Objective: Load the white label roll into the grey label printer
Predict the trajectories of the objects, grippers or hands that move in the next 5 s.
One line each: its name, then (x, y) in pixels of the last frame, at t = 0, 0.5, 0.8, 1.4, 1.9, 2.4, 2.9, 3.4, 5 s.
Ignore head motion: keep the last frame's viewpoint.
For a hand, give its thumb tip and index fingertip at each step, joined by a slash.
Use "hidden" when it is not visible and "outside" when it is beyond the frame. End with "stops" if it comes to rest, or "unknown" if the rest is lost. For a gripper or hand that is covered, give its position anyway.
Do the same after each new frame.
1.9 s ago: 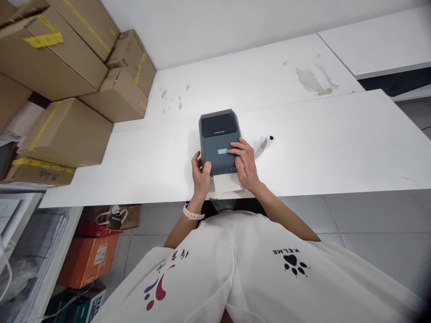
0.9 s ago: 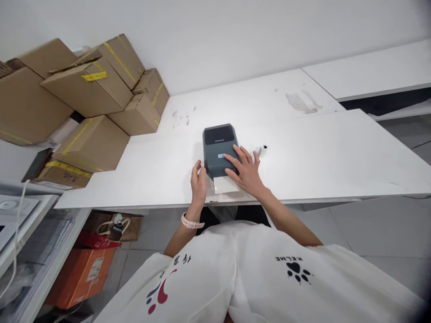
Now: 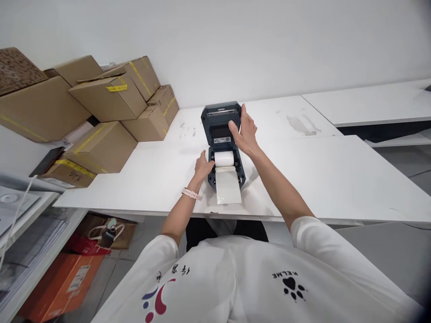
large wide white label roll: (224, 159) (223, 159) (238, 141) (251, 144) stops
small narrow white label roll: (265, 164) (265, 164) (265, 164) (265, 164) (244, 152) (223, 164) stops
left hand: (213, 163)/(204, 150) (213, 166)/(214, 157) (212, 165)/(213, 156) (213, 165)/(212, 155) (213, 165)/(212, 155) (215, 165)/(213, 156) (219, 162)/(214, 154) (218, 164)/(216, 154) (218, 165)/(214, 158)
right hand: (230, 123)/(241, 103) (221, 167)/(216, 154) (239, 151)/(228, 128) (263, 147)/(265, 137) (240, 159)/(232, 151) (224, 173)/(218, 167) (223, 185)/(217, 179) (219, 187)/(216, 180) (223, 185)/(219, 175)

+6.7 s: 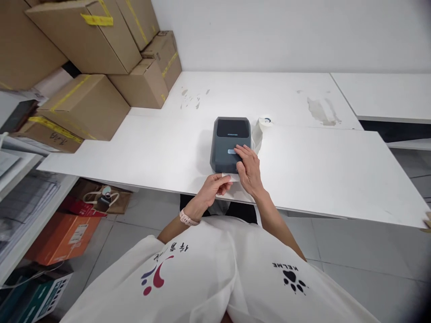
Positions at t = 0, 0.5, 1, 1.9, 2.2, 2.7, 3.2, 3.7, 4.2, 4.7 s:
grey label printer with hinged lid: (231, 144) (231, 144) (231, 127) (232, 122) stops
large wide white label roll: (265, 126) (265, 126) (265, 126) (265, 126) (265, 126) (265, 126) (269, 117) (229, 138) stops
small narrow white label roll: (229, 147) (229, 147) (229, 147) (227, 146) (280, 154) (276, 153) stops
left hand: (233, 178)/(229, 188) (204, 163)/(209, 173) (221, 148)/(213, 138) (216, 147)/(215, 130) stops
right hand: (238, 162)/(232, 150) (235, 167)/(235, 151) (258, 72)/(273, 33) (232, 150)/(220, 145) (276, 160)/(270, 151) (277, 137)/(276, 123) (265, 119)/(257, 115) (229, 148)/(225, 136) (224, 169)/(222, 157) (222, 168)/(221, 158)

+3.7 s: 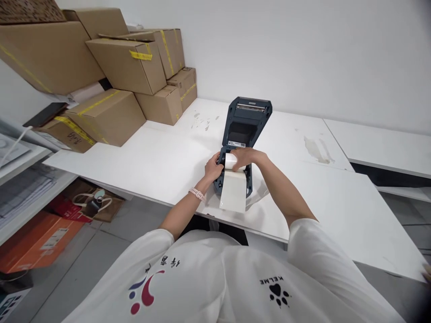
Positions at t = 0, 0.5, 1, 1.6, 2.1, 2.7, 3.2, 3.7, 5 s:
grey label printer with hinged lid: (238, 147) (238, 147) (238, 147) (238, 147) (238, 147) (238, 147) (238, 157) (235, 167) (237, 167)
left hand: (221, 168)/(221, 152) (222, 168)/(223, 152) (223, 168)/(222, 152) (222, 167)/(222, 152) (226, 176)/(218, 163) (227, 183)/(217, 167) (226, 184)/(217, 168) unknown
right hand: (233, 171)/(231, 159) (227, 190)/(227, 178) (226, 189)/(225, 179) (226, 190)/(225, 179) (224, 188)/(227, 179) (278, 93)/(275, 94) (255, 136)/(251, 130) (232, 193)/(239, 176) (238, 183)/(240, 175)

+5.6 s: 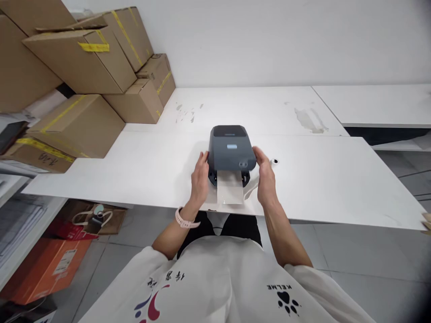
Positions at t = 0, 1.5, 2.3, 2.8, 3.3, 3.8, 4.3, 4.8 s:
grey label printer with hinged lid: (231, 153) (228, 134) stops
large wide white label roll: hidden (270, 130) (265, 138) stops
small narrow white label roll: (274, 162) (274, 162) (256, 147) (226, 153) stops
left hand: (206, 161)/(208, 150) (213, 158)/(213, 152) (213, 158)/(213, 152) (215, 158)/(213, 152) (221, 155)/(215, 147) (222, 155)/(215, 147) (223, 155)/(215, 147) (230, 183)/(207, 161)
right hand: (261, 162)/(256, 145) (263, 129)/(270, 115) (253, 156)/(245, 144) (225, 161)/(219, 156) (229, 179)/(223, 177) (230, 182)/(225, 180) (233, 182)/(227, 182) (260, 86)/(256, 75)

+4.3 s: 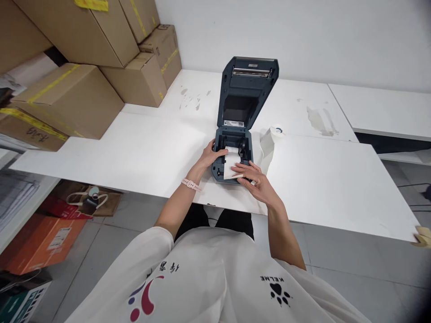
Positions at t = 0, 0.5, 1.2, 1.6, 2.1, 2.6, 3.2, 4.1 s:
grey label printer with hinged lid: (236, 127) (236, 127) (235, 152) (235, 152) (235, 152) (238, 149) (236, 127) (236, 127)
small narrow white label roll: (232, 151) (232, 151) hidden hidden hidden hidden (232, 151) (282, 159)
left hand: (228, 150)/(220, 139) (234, 180)/(211, 154) (226, 161)/(210, 151) (221, 176)/(214, 171) (231, 187)/(226, 198) (198, 162)/(203, 169) (220, 152)/(219, 139) (217, 152)/(219, 137)
right hand: (237, 179)/(230, 178) (285, 75)/(280, 60) (246, 162)/(257, 143) (245, 162)/(260, 144) (238, 158)/(256, 135) (267, 162)/(267, 144) (237, 137)/(230, 136) (282, 164)/(282, 154)

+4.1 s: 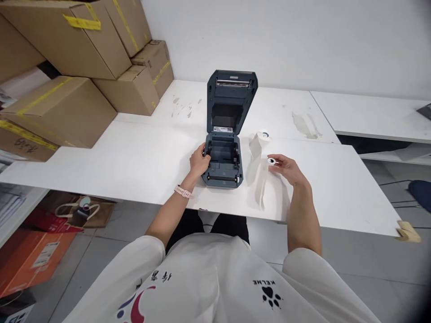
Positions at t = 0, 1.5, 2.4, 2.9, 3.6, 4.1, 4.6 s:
grey label printer with hinged lid: (225, 133) (225, 133) (225, 133) (225, 133) (225, 153) (224, 157) (224, 157)
large wide white label roll: (262, 141) (221, 150) (222, 152) (222, 152) hidden hidden hidden
left hand: (208, 158)/(209, 143) (207, 158)/(209, 143) (210, 156)/(208, 143) (217, 177)/(205, 160) (192, 165)/(198, 160) (216, 167)/(213, 158) (211, 189)/(207, 193)
right hand: (270, 167)/(270, 157) (220, 171)/(215, 161) (215, 184)/(212, 173) (246, 135)/(245, 122) (244, 150)/(240, 147) unknown

